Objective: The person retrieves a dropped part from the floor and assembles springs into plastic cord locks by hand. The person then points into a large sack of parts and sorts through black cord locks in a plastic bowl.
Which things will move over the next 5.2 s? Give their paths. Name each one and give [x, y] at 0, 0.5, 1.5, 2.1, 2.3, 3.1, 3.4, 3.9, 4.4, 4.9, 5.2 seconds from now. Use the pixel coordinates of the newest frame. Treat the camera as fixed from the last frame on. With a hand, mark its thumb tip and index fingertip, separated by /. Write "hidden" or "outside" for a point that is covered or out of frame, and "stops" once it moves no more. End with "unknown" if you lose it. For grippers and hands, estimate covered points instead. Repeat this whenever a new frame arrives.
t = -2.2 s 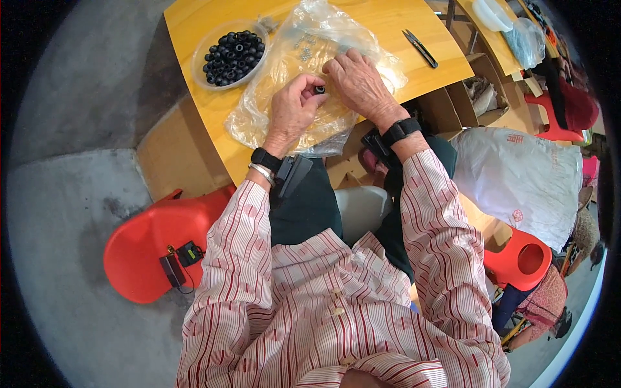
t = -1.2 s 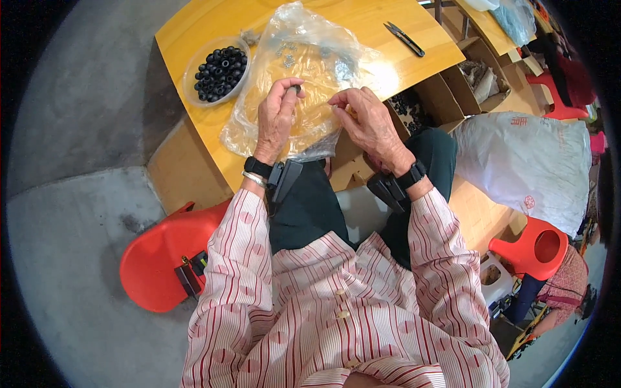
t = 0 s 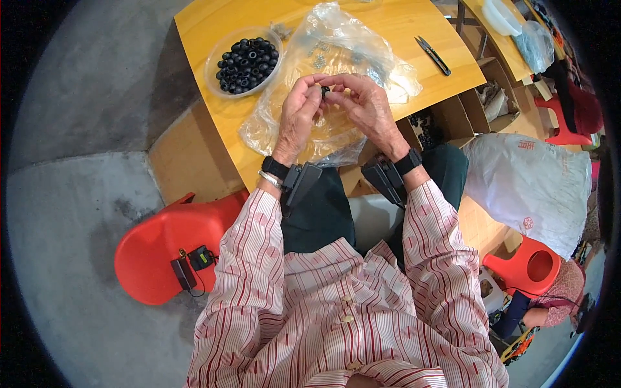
black cord lock barrel: [324, 91] [335, 92] [345, 98] [352, 101] [351, 101] hidden hidden hidden [346, 97] [321, 92] [329, 95]
small metal spring: hidden hidden hidden [354, 100] [351, 100] hidden hidden hidden [347, 96] [362, 116] [373, 131]
left hand: [318, 87]/[326, 79] [326, 89]/[334, 83] [350, 105]/[343, 95] [357, 108]/[350, 98] [353, 107]/[347, 96] [360, 112]/[351, 102] [354, 119]/[355, 108] [362, 122]/[355, 107] [349, 102]/[346, 94] [322, 98]/[321, 91] [327, 100]/[329, 90]
right hand: [331, 96]/[327, 84] [343, 94]/[336, 86] [350, 87]/[343, 81] [338, 74]/[331, 71] [344, 88]/[340, 84] [257, 70]/[247, 68] [251, 76]/[246, 72] [254, 68]/[249, 62] [411, 127]/[410, 122] [401, 177]/[403, 173] [420, 178]/[422, 175]

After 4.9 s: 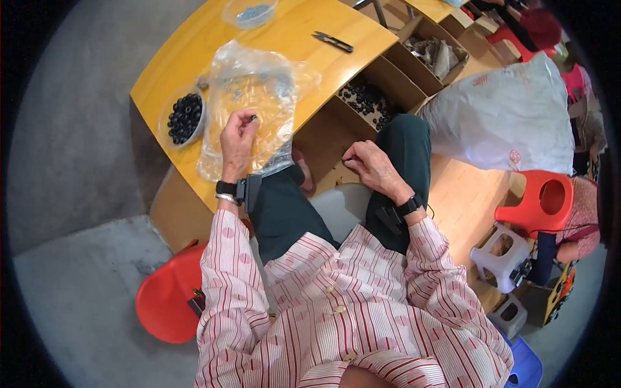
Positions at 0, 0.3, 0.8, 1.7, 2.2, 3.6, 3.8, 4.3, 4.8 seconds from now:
black cord lock barrel: [253, 117] [255, 118] [304, 154] [339, 179] [342, 177] [343, 179] stops
small metal spring: [282, 124] [289, 132] [304, 152] [340, 178] [345, 176] hidden hidden hidden hidden
black cord lock plunger: [343, 161] [347, 159] [354, 154] [354, 175] [353, 177] [353, 181] [352, 183] [352, 186] [347, 186]
left hand: [256, 122]/[254, 116] [255, 122]/[254, 114] [300, 159]/[309, 144] [342, 189]/[340, 167] [344, 186]/[340, 168] [347, 188]/[344, 171] [345, 190]/[341, 172] [341, 189]/[342, 172] [338, 184]/[341, 171]
right hand: [349, 163]/[349, 159] [366, 157]/[366, 153] [358, 157]/[356, 151] [350, 184]/[355, 169] [351, 186]/[359, 170] [352, 190]/[355, 177] [359, 185]/[354, 179] [348, 193]/[351, 182] [344, 191]/[349, 184]

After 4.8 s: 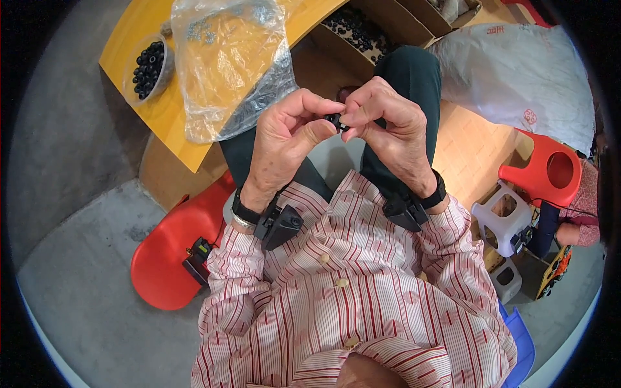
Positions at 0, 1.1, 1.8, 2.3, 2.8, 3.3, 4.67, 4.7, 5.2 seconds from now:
black cord lock barrel: [334, 121] [331, 130] [333, 132] [331, 132] [322, 133] [314, 133] hidden hidden hidden
left hand: [333, 125]/[335, 108] [324, 121]/[323, 96] [329, 125]/[323, 97] [325, 126]/[322, 111] [326, 126]/[329, 118] [313, 123]/[313, 121] [356, 168]/[349, 148] [356, 169]/[348, 149] [351, 190]/[352, 169]
right hand: [340, 133]/[347, 125] [327, 138]/[336, 113] [331, 136]/[328, 118] [336, 135]/[329, 118] [329, 142]/[328, 118] [353, 190]/[360, 174] [356, 179]/[361, 154] [355, 181]/[360, 154] [343, 208]/[339, 177]

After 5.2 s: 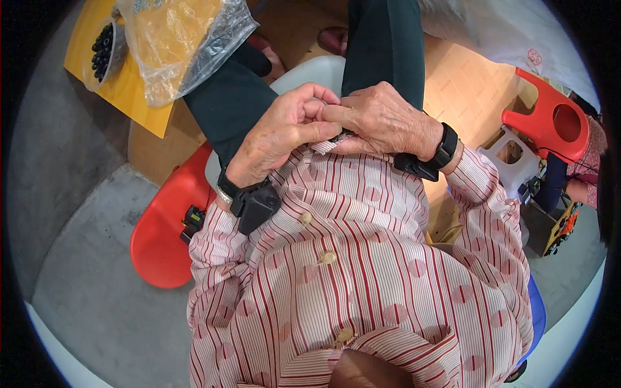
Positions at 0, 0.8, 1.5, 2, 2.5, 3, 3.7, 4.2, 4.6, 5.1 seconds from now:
left hand: [336, 128]/[336, 104] [330, 142]/[332, 108] [325, 129]/[330, 109] [328, 131]/[327, 112] [328, 135]/[324, 119] [326, 137]/[327, 120] [332, 164]/[334, 118] [336, 163]/[332, 123] [328, 136]/[331, 116] [332, 138]/[334, 117]
right hand: [330, 151]/[321, 114] [325, 156]/[319, 129] [325, 154]/[332, 127] [321, 157]/[335, 122] [320, 154]/[336, 127] [322, 148]/[334, 133] [322, 153]/[330, 133] [326, 158]/[338, 136] stops

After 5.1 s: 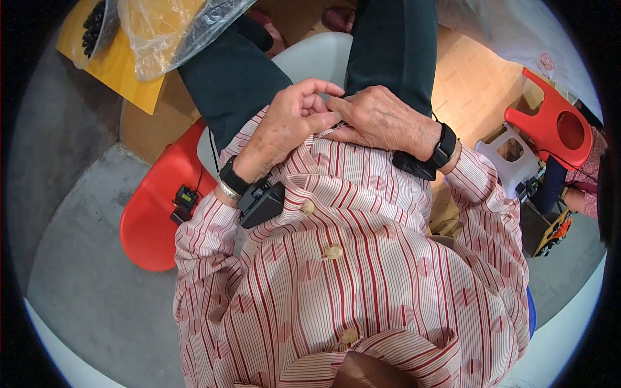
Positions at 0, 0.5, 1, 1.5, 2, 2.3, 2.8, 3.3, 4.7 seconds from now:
black cord lock barrel: hidden hidden hidden hidden [340, 126] [336, 117] [328, 102] [328, 83] [336, 91]
left hand: [335, 118]/[339, 96] [336, 120]/[340, 99] [340, 121]/[340, 99] [344, 149]/[341, 106] [344, 146]/[342, 112] [339, 120]/[342, 100] [331, 112]/[337, 94] [317, 79]/[332, 73] [331, 98]/[333, 82]
right hand: [328, 137]/[343, 113] [326, 137]/[339, 116] [327, 136]/[342, 113] [327, 141]/[353, 122] [329, 149]/[358, 125] [329, 140]/[354, 119] [333, 134]/[352, 106] [343, 105]/[355, 73] [343, 90]/[352, 104]

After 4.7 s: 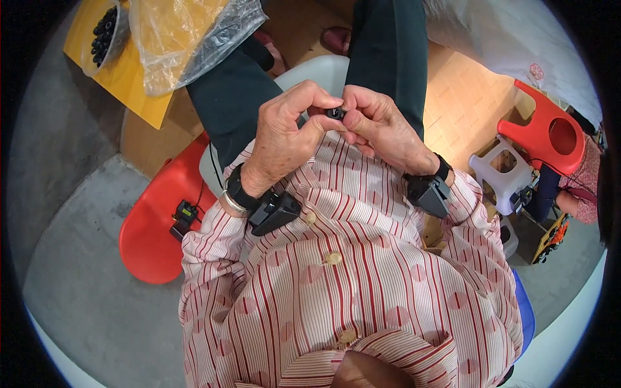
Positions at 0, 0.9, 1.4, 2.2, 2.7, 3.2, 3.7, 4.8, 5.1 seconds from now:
black cord lock barrel: [334, 113] [393, 103] hidden [287, 124] [281, 80] [255, 77] hidden [284, 87] [240, 87]
black cord lock plunger: [341, 114] [405, 109] hidden hidden hidden hidden hidden hidden hidden
left hand: [329, 120]/[331, 105] [374, 110]/[389, 92] unknown
right hand: [340, 113]/[348, 126] [424, 125]/[416, 131] unknown

